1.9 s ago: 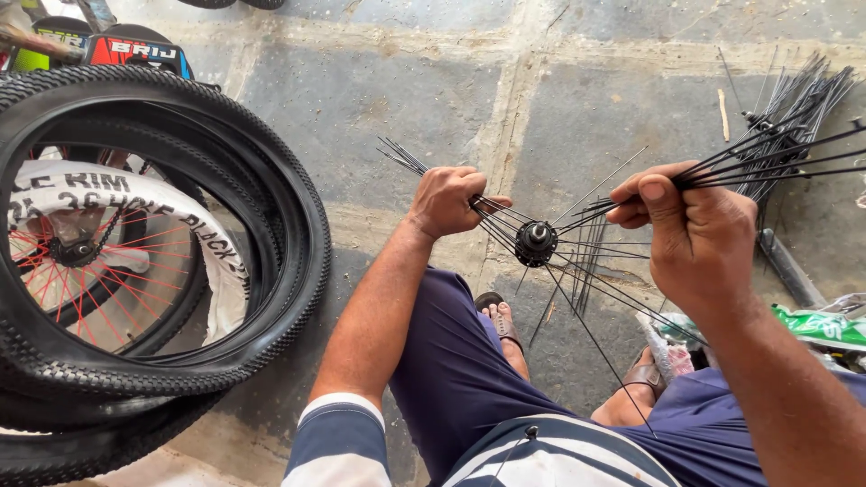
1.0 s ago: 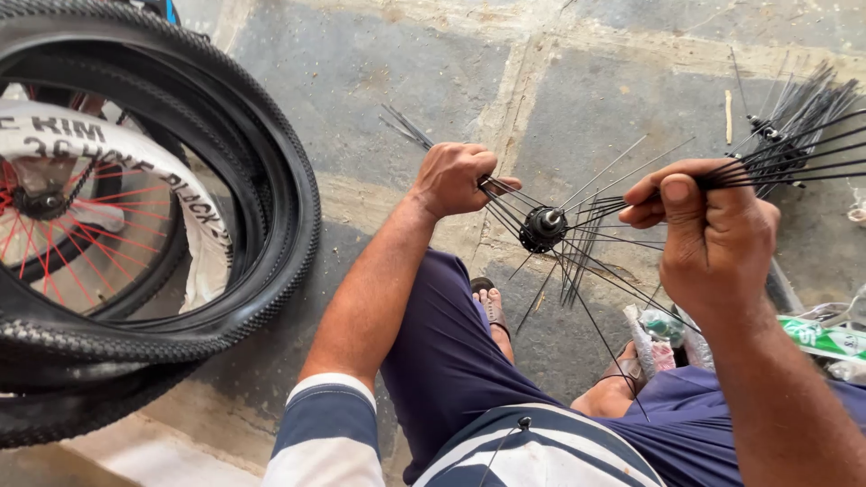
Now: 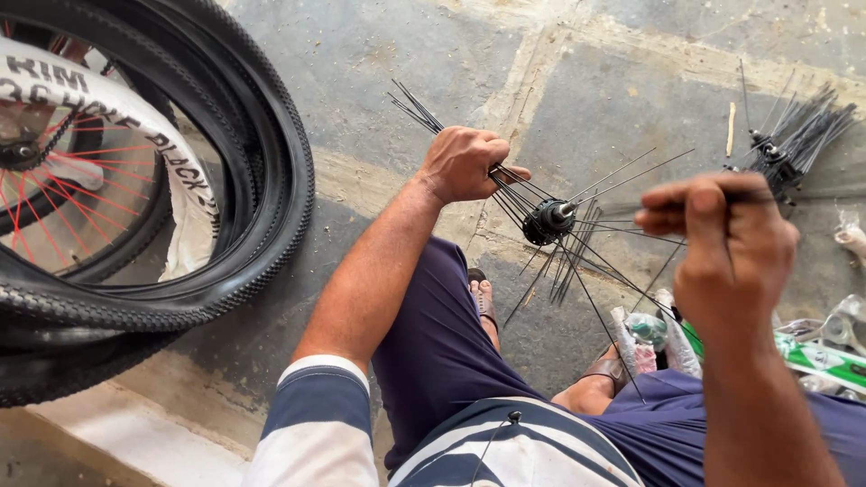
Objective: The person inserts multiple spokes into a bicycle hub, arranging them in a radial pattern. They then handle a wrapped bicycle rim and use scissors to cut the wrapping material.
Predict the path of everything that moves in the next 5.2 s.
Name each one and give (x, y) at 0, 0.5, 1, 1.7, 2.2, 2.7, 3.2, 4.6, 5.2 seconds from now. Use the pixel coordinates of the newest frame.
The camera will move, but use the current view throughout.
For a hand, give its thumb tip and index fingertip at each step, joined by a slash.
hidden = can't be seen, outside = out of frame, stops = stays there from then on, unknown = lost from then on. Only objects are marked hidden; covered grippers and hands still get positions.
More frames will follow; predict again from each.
black bicycle hub with spokes: (548, 222) (548, 222) (548, 220) (553, 214) (550, 212) (550, 212) (550, 216) (556, 202) (658, 188)
bunch of black spokes: (731, 199) (713, 226) (690, 224) (647, 223) (644, 217) (730, 206) (673, 185) hidden hidden
left hand: (531, 174)/(483, 170) (531, 179)/(484, 171) (530, 175)/(483, 171) (530, 168)/(480, 167) (528, 165)/(480, 166) (530, 167)/(479, 166) (531, 169)/(480, 166) (527, 155)/(483, 162) (675, 112)/(635, 109)
right hand: (685, 182)/(668, 197) (667, 214)/(652, 223) (629, 212)/(632, 215) (610, 218)/(608, 209) (593, 221)/(587, 209) (686, 188)/(665, 195) (622, 188)/(609, 195) (602, 243)/(644, 186) outside

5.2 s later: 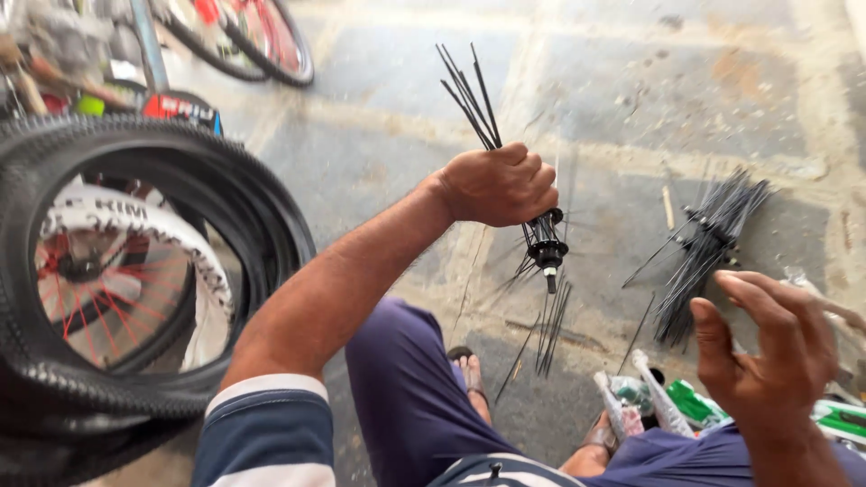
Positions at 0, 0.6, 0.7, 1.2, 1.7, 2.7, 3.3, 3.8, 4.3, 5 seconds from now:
black bicycle hub with spokes: (545, 243) (619, 249) (619, 250) (541, 226) (544, 270) (468, 214) (473, 207) (479, 210) (490, 212) (476, 206)
bunch of black spokes: (551, 329) (551, 329) (551, 329) (551, 329) (551, 329) (552, 296) (549, 283) (558, 285) (631, 306) (555, 295)
left hand: (542, 193)/(517, 194) (691, 172)/(629, 154) (683, 158)/(623, 140) (525, 179)/(481, 153) (513, 278)/(514, 244) (495, 192)/(484, 204) (497, 190)/(487, 200) (495, 193)/(485, 202) (505, 196)/(496, 204) (500, 189)/(490, 200)
right hand: (690, 296)/(721, 282) (682, 210)/(596, 190) (670, 230)/(568, 218) (560, 320)/(558, 316) (636, 227)/(656, 241) (525, 314)/(539, 325) (539, 290)/(563, 290) (554, 299)/(565, 296) (627, 315)/(633, 316) (554, 287)/(558, 290)

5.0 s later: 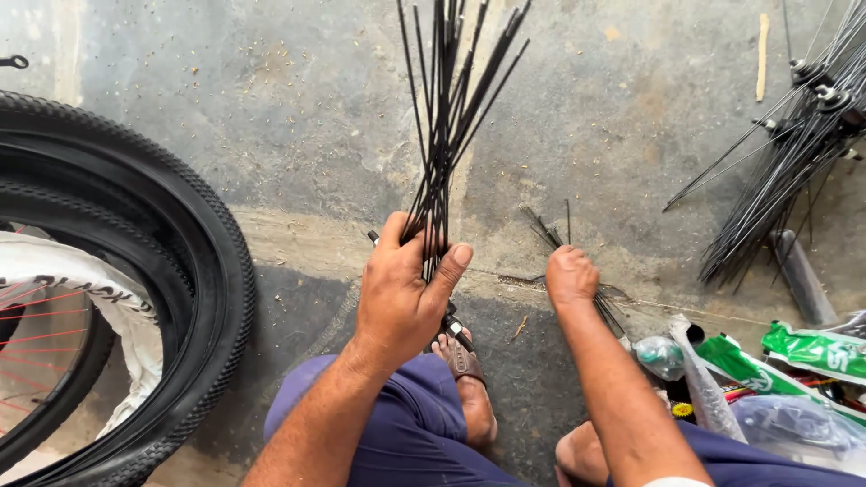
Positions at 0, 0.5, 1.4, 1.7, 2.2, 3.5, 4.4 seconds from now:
black bicycle hub with spokes: (422, 291) (409, 293) (468, 399) (485, 420) (483, 413) (474, 407) (484, 409)
bunch of black spokes: (571, 264) (582, 247) outside hidden outside outside outside
left hand: (468, 249)/(450, 254) (456, 244)/(442, 250) (416, 331)/(435, 339) (445, 352)/(461, 357) (440, 345)/(459, 354) (430, 339)/(451, 350) (429, 341)/(454, 357)
right hand: (569, 247)/(574, 246) (574, 247)/(584, 244) outside outside outside outside outside

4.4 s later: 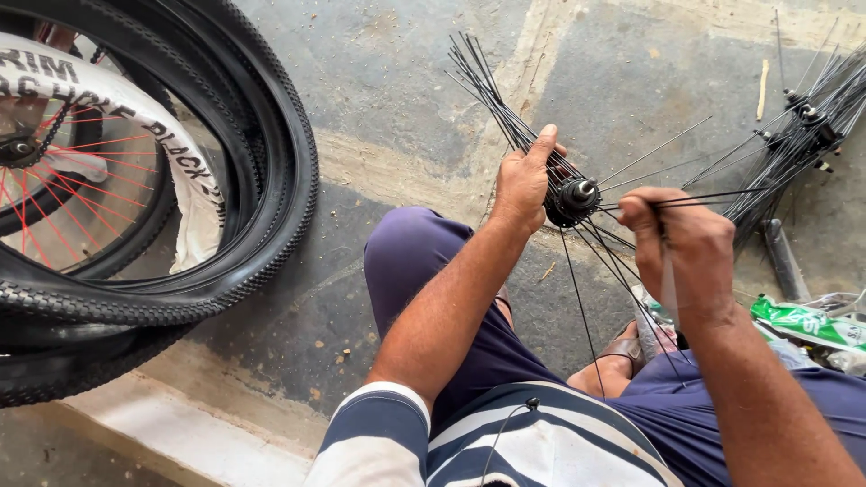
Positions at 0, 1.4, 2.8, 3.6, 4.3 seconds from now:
black bicycle hub with spokes: (571, 198) (575, 188) (572, 179) stops
bunch of black spokes: (670, 216) (730, 239) (690, 213) (740, 181) (668, 172)
left hand: (547, 130)/(557, 154) (540, 127)/(550, 151) (529, 122)/(543, 148) (527, 117)/(541, 143) (532, 120)/(548, 145)
right hand: (638, 198)/(635, 198) (710, 193)/(692, 199) (646, 150)/(644, 148) (721, 167)/(702, 167) (636, 165)/(638, 164)

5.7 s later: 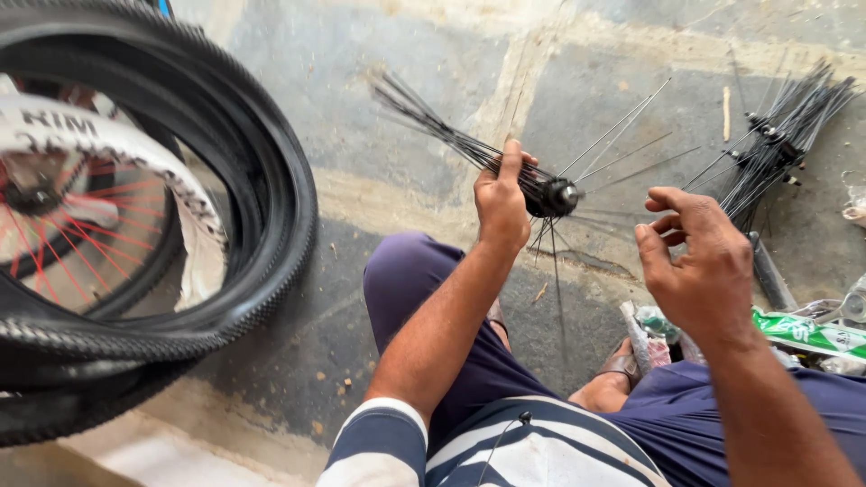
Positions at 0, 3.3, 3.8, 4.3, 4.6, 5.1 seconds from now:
bundle of black bicycle tires: hidden (111, 186) (107, 173) (189, 139) (231, 146) (181, 160)
bicycle rim in white wrapping: (80, 231) (80, 231) (80, 231) (80, 231) (80, 231) (28, 287)
left hand: (515, 144)/(529, 159) outside outside (181, 296)/(107, 262) outside outside

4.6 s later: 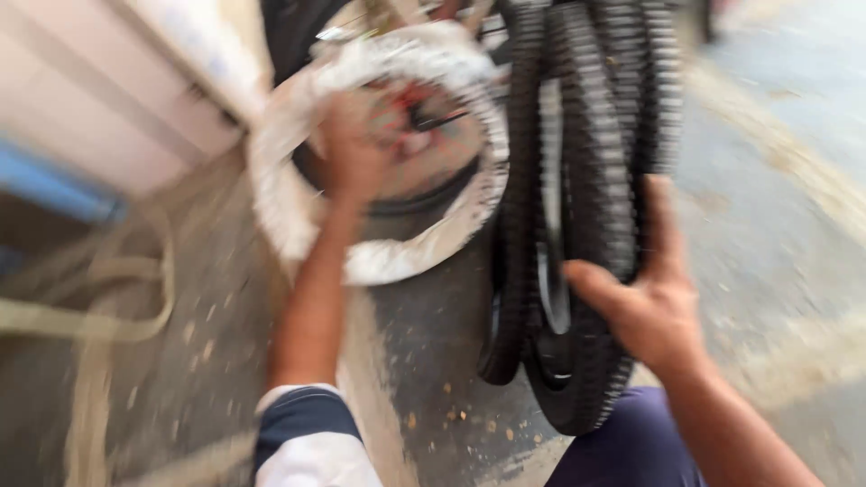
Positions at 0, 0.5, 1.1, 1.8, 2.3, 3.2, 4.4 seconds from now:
bundle of black bicycle tires: (585, 210) (518, 181) (505, 179) (409, 226) stops
bicycle rim in white wrapping: (379, 156) (368, 165) (175, 341) outside outside outside outside
left hand: (386, 122)/(354, 93) (319, 144)/(291, 127) (139, 297)/(87, 291) unknown
right hand: (573, 268)/(658, 176) (572, 270)/(663, 183) (490, 276)/(588, 173) unknown

